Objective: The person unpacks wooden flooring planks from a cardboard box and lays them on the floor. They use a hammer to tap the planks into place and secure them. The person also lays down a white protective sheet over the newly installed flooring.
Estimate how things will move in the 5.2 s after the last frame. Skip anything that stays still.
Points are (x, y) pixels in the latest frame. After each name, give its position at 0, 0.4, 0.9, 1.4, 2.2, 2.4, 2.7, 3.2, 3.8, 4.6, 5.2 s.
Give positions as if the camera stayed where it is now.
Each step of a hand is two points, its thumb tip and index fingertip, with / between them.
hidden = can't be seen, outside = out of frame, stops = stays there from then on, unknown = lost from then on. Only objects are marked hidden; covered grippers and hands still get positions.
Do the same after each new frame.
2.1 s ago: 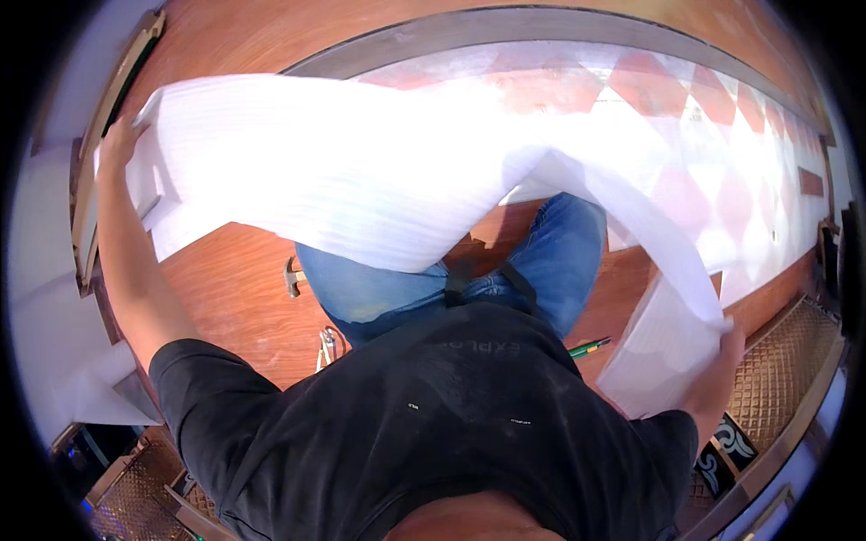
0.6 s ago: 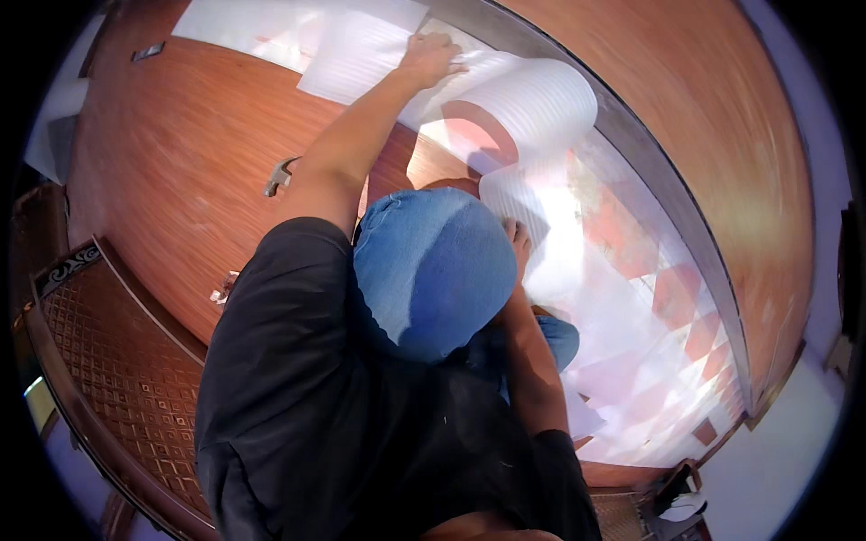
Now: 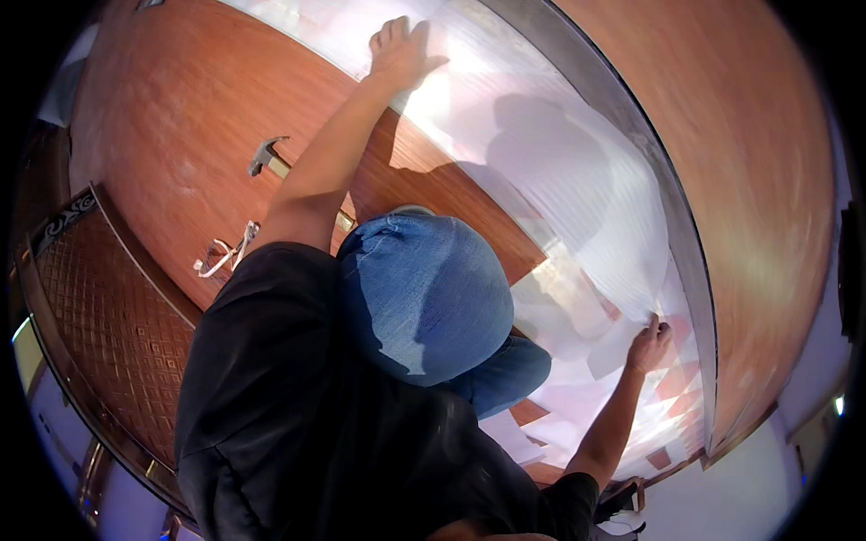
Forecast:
white foam underlay sheet: (558, 162) (566, 173) (556, 171) (584, 195) (608, 217) (603, 218) (603, 214) (595, 198) (601, 200) (581, 187) (581, 187)
claw hammer: (276, 164) (276, 164) (276, 164) (276, 164) (276, 164) (276, 164) (276, 164) (276, 164) (276, 164) (300, 190) (246, 153)
left hand: (446, 59)/(427, 20) (495, 80)/(490, 43) (476, 71)/(477, 38) (469, 69)/(473, 38) (470, 67)/(476, 36) (466, 64)/(472, 34) (474, 69)/(481, 41) (508, 93)/(507, 60) (527, 95)/(531, 66) (302, 177)/(305, 183) (278, 168)/(281, 181)
right hand: (651, 330)/(656, 315) (662, 354)/(674, 342) (615, 273)/(632, 270) (663, 319)/(668, 323) (656, 342)/(656, 339) (648, 331)/(645, 332) (646, 329)/(651, 342) (650, 305)/(660, 308) (636, 307)/(649, 305) (593, 341)/(606, 334) (615, 309)/(633, 302)

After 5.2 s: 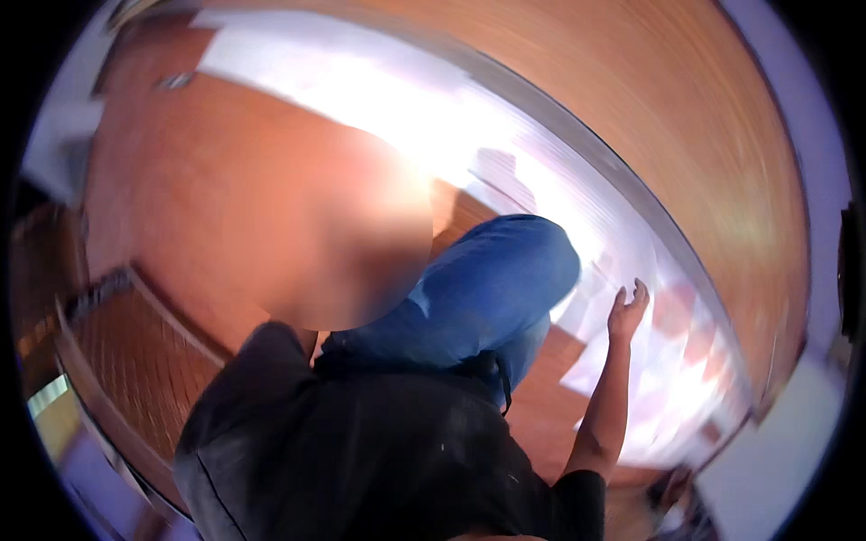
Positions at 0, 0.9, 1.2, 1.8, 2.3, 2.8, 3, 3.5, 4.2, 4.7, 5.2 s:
claw hammer: (300, 196) (230, 154) (246, 138) (235, 136) stops
wooden flooring plank: hidden hidden hidden outside outside outside outside (244, 0) (218, 40) (257, 53) (330, 136)
left hand: (332, 215)/(334, 226) (240, 159)/(233, 161) (253, 150)/(244, 148) (260, 63)/(258, 62) (268, 65)/(266, 64) (263, 61)/(261, 62) (270, 58)/(268, 57) outside outside (283, 42)/(286, 38) (331, 100)/(334, 103)
right hand: (624, 290)/(636, 280) (561, 267)/(572, 266) (436, 33)/(438, 20) outside outside outside outside (295, 85)/(294, 56) (296, 107)/(303, 94) (311, 24)/outside (368, 136)/(394, 147)

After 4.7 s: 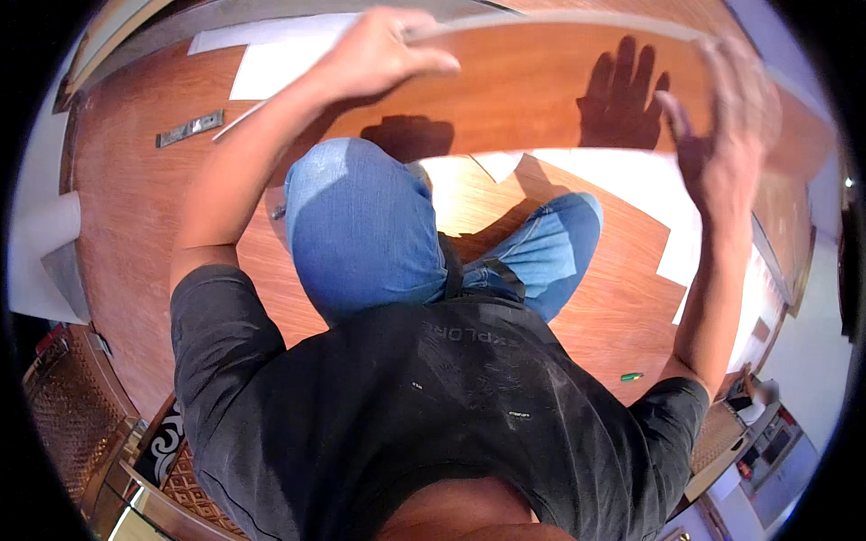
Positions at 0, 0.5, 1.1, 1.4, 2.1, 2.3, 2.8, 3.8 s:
white foam underlay sheet: (649, 173) (649, 173) (628, 120) (594, 103) hidden hidden hidden hidden
wooden flooring plank: (521, 92) (506, 189) (532, 192) (520, 176) (393, 100) (383, 93) (359, 90) (352, 92)
left hand: (450, 60)/(433, 52) (471, 139)/(454, 139) (557, 86)/(547, 97) (507, 100)/(503, 89) (275, 106)/(280, 117) (272, 100)/(287, 111) (269, 101)/(282, 117) (267, 103)/(281, 118)
right hand: (668, 90)/(699, 46) (551, 179)/(580, 186) (554, 190)/(585, 197) (564, 175)/(591, 179) (521, 93)/(552, 107) (498, 84)/(528, 94) (481, 79)/(511, 90) (488, 82)/(520, 98)

